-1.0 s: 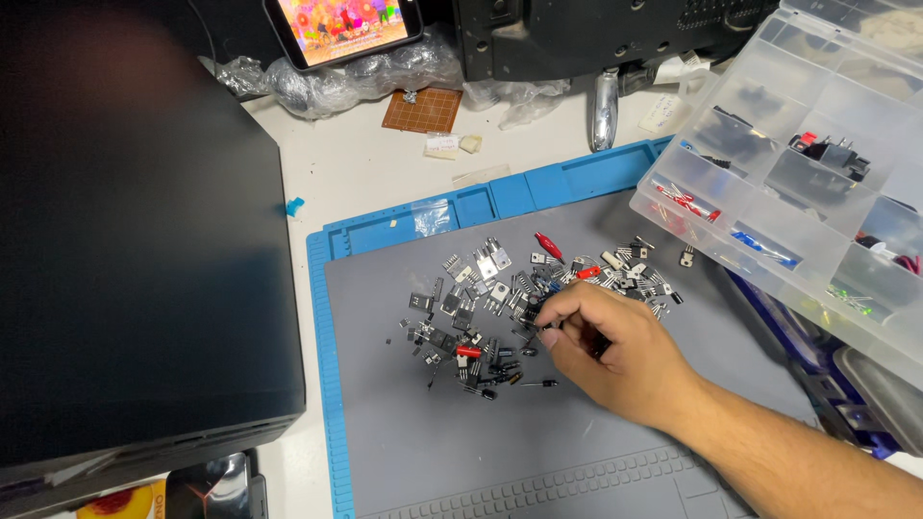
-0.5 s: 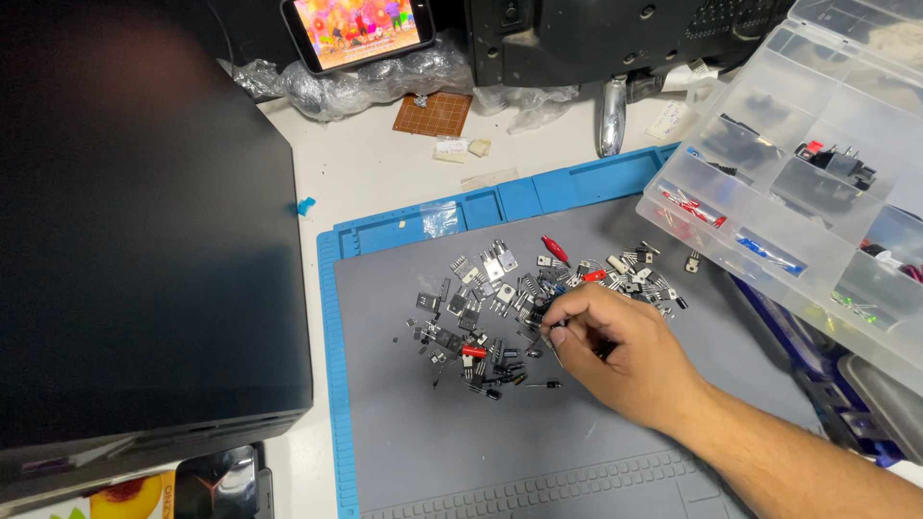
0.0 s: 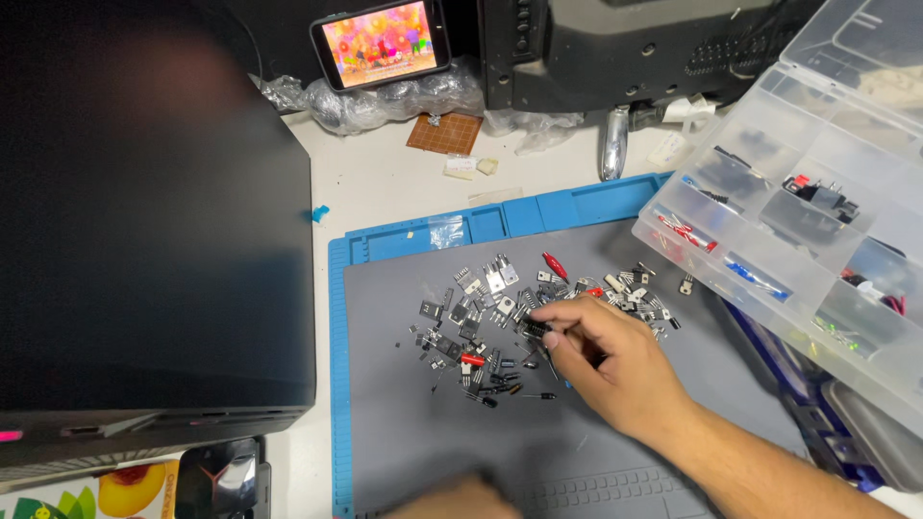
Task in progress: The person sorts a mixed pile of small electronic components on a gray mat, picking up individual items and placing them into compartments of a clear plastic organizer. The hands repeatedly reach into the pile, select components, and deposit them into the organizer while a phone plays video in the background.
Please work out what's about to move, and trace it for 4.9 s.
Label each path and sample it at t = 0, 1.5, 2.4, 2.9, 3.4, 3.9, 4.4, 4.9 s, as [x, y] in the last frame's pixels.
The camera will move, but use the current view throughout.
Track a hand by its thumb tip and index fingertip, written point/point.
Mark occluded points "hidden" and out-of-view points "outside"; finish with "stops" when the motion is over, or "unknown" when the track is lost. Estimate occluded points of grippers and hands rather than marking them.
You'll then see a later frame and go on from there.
bunch of small black capacitors: [539, 327] [530, 340] [571, 387] [573, 389] [571, 391] [605, 351] stops
black capacitor with long leads: [545, 395] hidden [518, 383] [518, 386] [515, 386] [559, 325] [556, 330] [554, 332]
left hand: outside/[484, 513] [532, 415]/[533, 380] [504, 393]/[503, 380] [508, 395]/[508, 388] [504, 395]/[506, 386] [508, 392]/[504, 386] [508, 386]/[509, 394] [519, 382]/[509, 385]
right hand: [552, 338]/[534, 319] [544, 354]/[536, 338] [525, 393]/[521, 378] [526, 395]/[525, 382] [527, 394]/[526, 384] [568, 334]/[572, 328] stops

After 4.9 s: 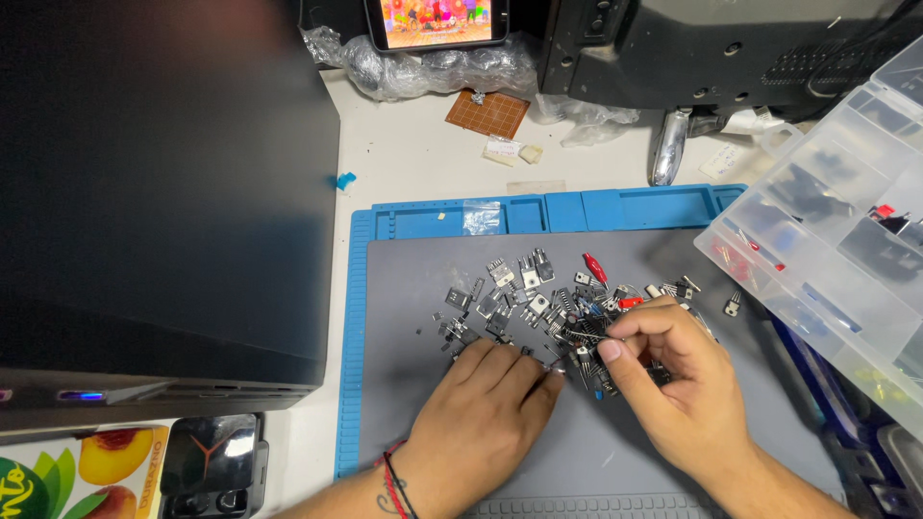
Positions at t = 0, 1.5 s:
bunch of small black capacitors: [653, 368] [621, 395]
right hand: [610, 346]/[613, 338] [572, 391]/[571, 383]

